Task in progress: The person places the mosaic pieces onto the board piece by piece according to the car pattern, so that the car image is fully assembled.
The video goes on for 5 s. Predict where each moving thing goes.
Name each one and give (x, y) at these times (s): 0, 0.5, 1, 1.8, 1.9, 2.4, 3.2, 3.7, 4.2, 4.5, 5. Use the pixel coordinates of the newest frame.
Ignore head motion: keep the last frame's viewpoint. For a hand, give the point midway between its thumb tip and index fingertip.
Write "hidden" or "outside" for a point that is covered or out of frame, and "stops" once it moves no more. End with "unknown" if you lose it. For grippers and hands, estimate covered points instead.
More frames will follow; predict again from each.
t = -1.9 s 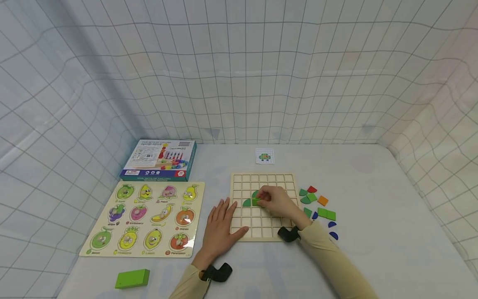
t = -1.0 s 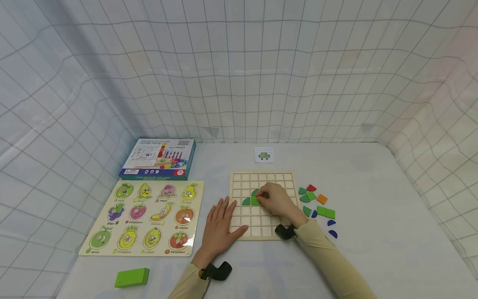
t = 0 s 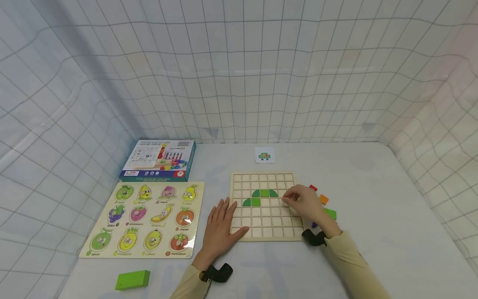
orange square tile: (324, 199) (324, 200) (324, 200) (324, 200) (324, 200) (324, 200) (318, 194) (283, 197) (268, 200) (265, 200) (264, 201)
right hand: (275, 200) (312, 195) (314, 199) (314, 200) (314, 200) (315, 200) (306, 196) (273, 199) (260, 201) stops

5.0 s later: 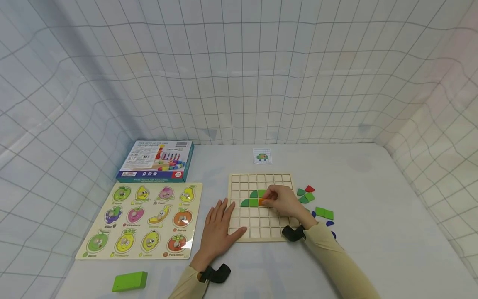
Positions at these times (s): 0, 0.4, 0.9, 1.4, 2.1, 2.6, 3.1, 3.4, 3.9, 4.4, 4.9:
right hand: (256, 202) (256, 201) (256, 201) (256, 201) (258, 202) (289, 193) (302, 189) stops

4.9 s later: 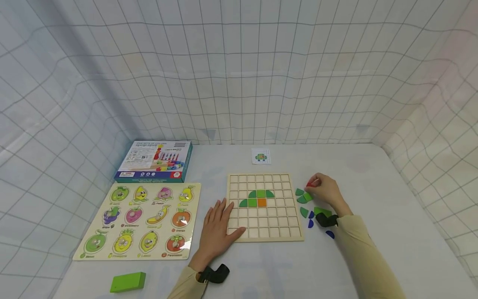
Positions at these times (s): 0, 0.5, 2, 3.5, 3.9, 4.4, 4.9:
red quarter-circle tile: (311, 183) (309, 181) (282, 195) (270, 201) stops
right hand: (300, 187) (299, 184) (273, 198) (262, 202) (262, 202) (263, 203) (265, 205)

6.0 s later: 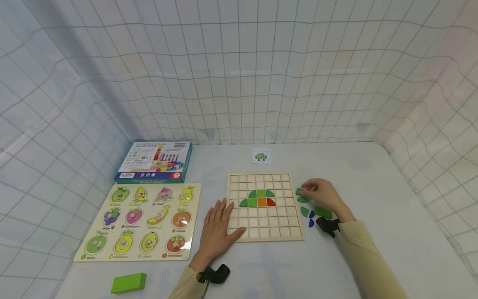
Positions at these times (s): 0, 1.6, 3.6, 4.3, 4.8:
dark green quarter-circle tile: (300, 191) (303, 187) (295, 185) (284, 192) (281, 199)
right hand: (294, 191) (295, 189) (289, 186) (274, 194) (271, 199)

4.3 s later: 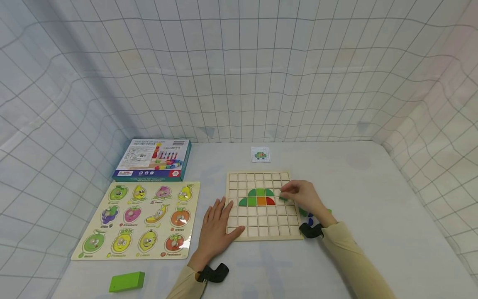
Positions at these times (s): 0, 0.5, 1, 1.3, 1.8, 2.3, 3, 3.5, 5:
dark green quarter-circle tile: (284, 191) (280, 198) stops
dark green quarter-circle tile: (302, 212) (302, 212) (302, 212) (302, 212) (302, 212) (302, 212) (304, 210) (304, 208) (288, 203)
right hand: (273, 194) (270, 199) (272, 201) (271, 201) (272, 201) (293, 193) (296, 213) (296, 211) (280, 207)

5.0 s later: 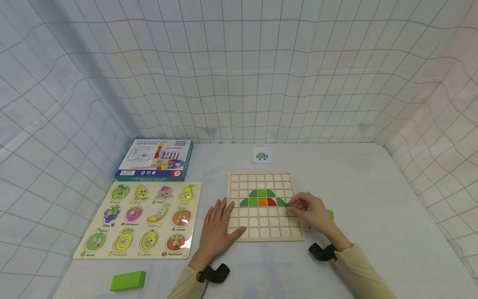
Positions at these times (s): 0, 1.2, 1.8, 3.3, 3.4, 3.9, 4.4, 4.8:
dark green quarter-circle tile: (289, 204) (243, 211) stops
right hand: (281, 207) (237, 211) (237, 210) (290, 207) (296, 207) (316, 210) stops

